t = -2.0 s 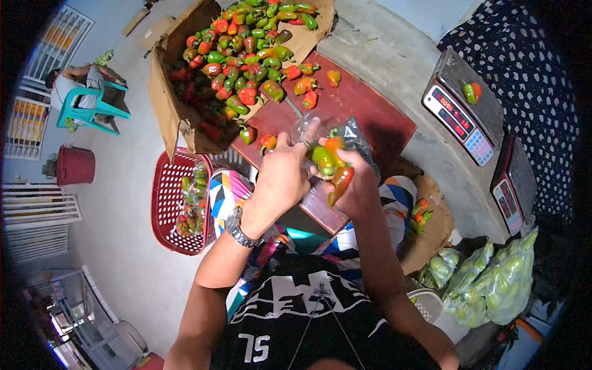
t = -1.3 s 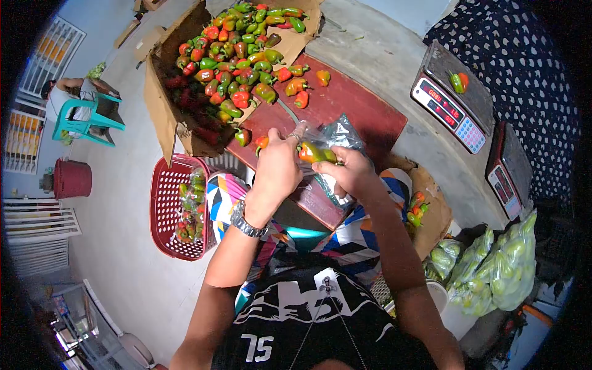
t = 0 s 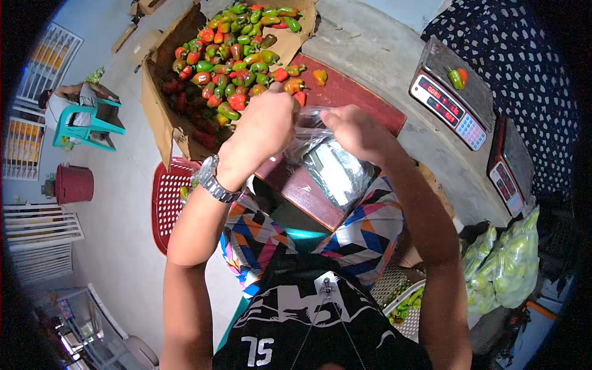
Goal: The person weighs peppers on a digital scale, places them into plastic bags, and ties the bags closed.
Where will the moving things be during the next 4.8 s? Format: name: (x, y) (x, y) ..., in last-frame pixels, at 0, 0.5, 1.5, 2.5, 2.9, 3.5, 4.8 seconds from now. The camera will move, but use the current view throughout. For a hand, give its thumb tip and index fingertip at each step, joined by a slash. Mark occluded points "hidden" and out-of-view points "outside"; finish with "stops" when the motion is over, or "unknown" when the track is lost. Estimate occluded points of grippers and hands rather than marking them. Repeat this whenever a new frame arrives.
clear plastic bag: (308, 134) (340, 105) (289, 86) (293, 140) (284, 132) (274, 125) (298, 191)
handful of green and orange peppers: (336, 118) (345, 107) (283, 86) hidden hidden (271, 148) (290, 214)
pair of green and orange peppers: (457, 78) (457, 78) (459, 75) (316, 134) (288, 95) (285, 145) (299, 186)
left hand: (282, 121)/(287, 115) (302, 106)/(316, 80) (261, 98)/(268, 75) (289, 144)/(302, 88) (273, 119)/(270, 99) (277, 110)/(237, 103) (314, 167)/(313, 180)
right hand: (322, 118)/(327, 124) (368, 108)/(361, 70) (450, 73)/(465, 62) (314, 129)/(291, 124) (280, 108)/(290, 96) (315, 82)/(315, 76) (300, 88)/(309, 115)

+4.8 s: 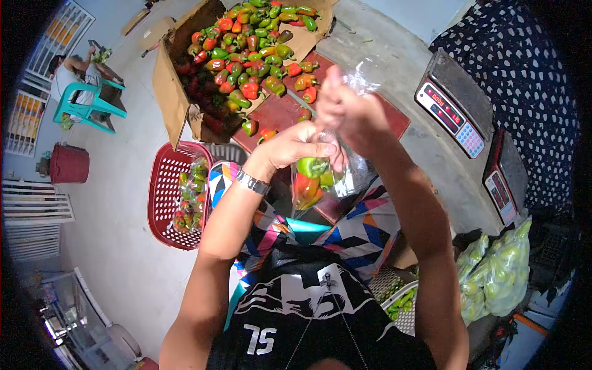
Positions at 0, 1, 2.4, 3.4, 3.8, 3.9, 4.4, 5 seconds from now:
clear plastic bag: (316, 171) (291, 184) (287, 159) (313, 214) (379, 210) (348, 213) (313, 182) (314, 184)
handful of green and orange peppers: (307, 192) (283, 195) (287, 145) (308, 214) (375, 218) (342, 224) (313, 196) (306, 191)
pair of green and orange peppers: (314, 169) hidden (290, 170) (326, 237) (377, 179) (354, 195) (309, 178) (327, 186)
left hand: (334, 150)/(329, 163) (295, 188)/(291, 185) (277, 153)/(279, 150) (322, 166)/(326, 164) (351, 164)/(354, 164) (342, 171)/(345, 172) (320, 157)/(321, 154) (313, 169)/(319, 166)
right hand: (329, 75)/(334, 100) (321, 159)/(332, 179) (297, 150)/(302, 157) (330, 167)/(325, 178) (354, 168)/(343, 184) (343, 168)/(332, 179) (335, 157)/(333, 151) (344, 155)/(337, 140)

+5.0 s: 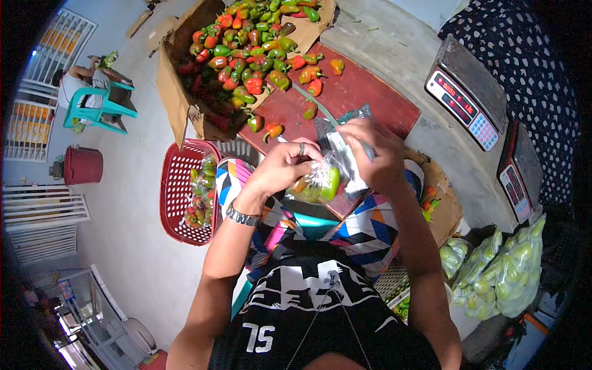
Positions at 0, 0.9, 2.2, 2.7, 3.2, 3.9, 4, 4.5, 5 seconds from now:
clear plastic bag: (314, 182) (321, 196) (321, 168) (327, 153) (327, 149) (327, 149) (327, 148) (330, 150) (330, 152)
handful of green and orange peppers: (306, 189) (319, 203) hidden hidden hidden hidden hidden (341, 148) (339, 149)
pair of green and orange peppers: (328, 184) (331, 198) hidden (325, 144) (327, 142) (327, 144) (327, 145) (320, 146) (319, 153)
left hand: (315, 166)/(321, 163) (314, 174)/(319, 167) (317, 171)/(321, 162) (324, 159)/(325, 152) (325, 155)/(326, 150) (320, 157)/(321, 153) (319, 160)/(320, 155) (321, 157)/(322, 157) (320, 167)/(324, 168)
right hand: (345, 151)/(335, 136) (332, 181)/(324, 162) (328, 164)/(328, 175) (327, 167)/(331, 156) (327, 162)/(331, 154) (328, 164)/(331, 158) (327, 163)/(331, 159) (326, 163)/(329, 161) (324, 169)/(330, 168)

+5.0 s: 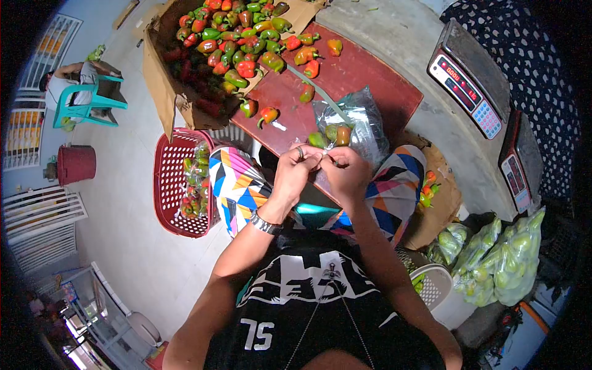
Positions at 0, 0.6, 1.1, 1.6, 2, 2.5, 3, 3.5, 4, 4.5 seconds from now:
clear plastic bag: (330, 139) (327, 137) (314, 161) (316, 162) (305, 166) (225, 187) (193, 185) (190, 180) stops
handful of green and orange peppers: (339, 135) (338, 131) hidden hidden hidden (226, 187) hidden hidden hidden hidden
pair of green and orange peppers: (318, 140) (318, 134) (315, 157) hidden hidden hidden hidden hidden hidden hidden
clear plastic bag: hidden hidden hidden hidden hidden hidden hidden hidden (352, 138) (332, 130)
pack of plastic bags: (353, 127) (353, 127) (353, 127) (353, 127) (353, 127) (353, 127) (353, 127) (353, 127) (353, 127) (338, 132)
left hand: (320, 155)/(324, 155) (320, 148)/(317, 146) (323, 154)/(328, 142) (320, 154)/(323, 150) (310, 181)/(314, 176) (192, 190)/(198, 187) (167, 174)/(172, 176) (209, 182)/(210, 180) (233, 176)/(221, 166) (317, 148)/(321, 150)
right hand: (324, 156)/(330, 155) (323, 150)/(328, 146) (326, 145)/(329, 137) (321, 146)/(329, 143) (309, 180)/(319, 180) (368, 181)/(370, 180) (354, 160)/(357, 147) (352, 153)/(356, 142) (352, 151)/(351, 144) (332, 140)/(335, 137)

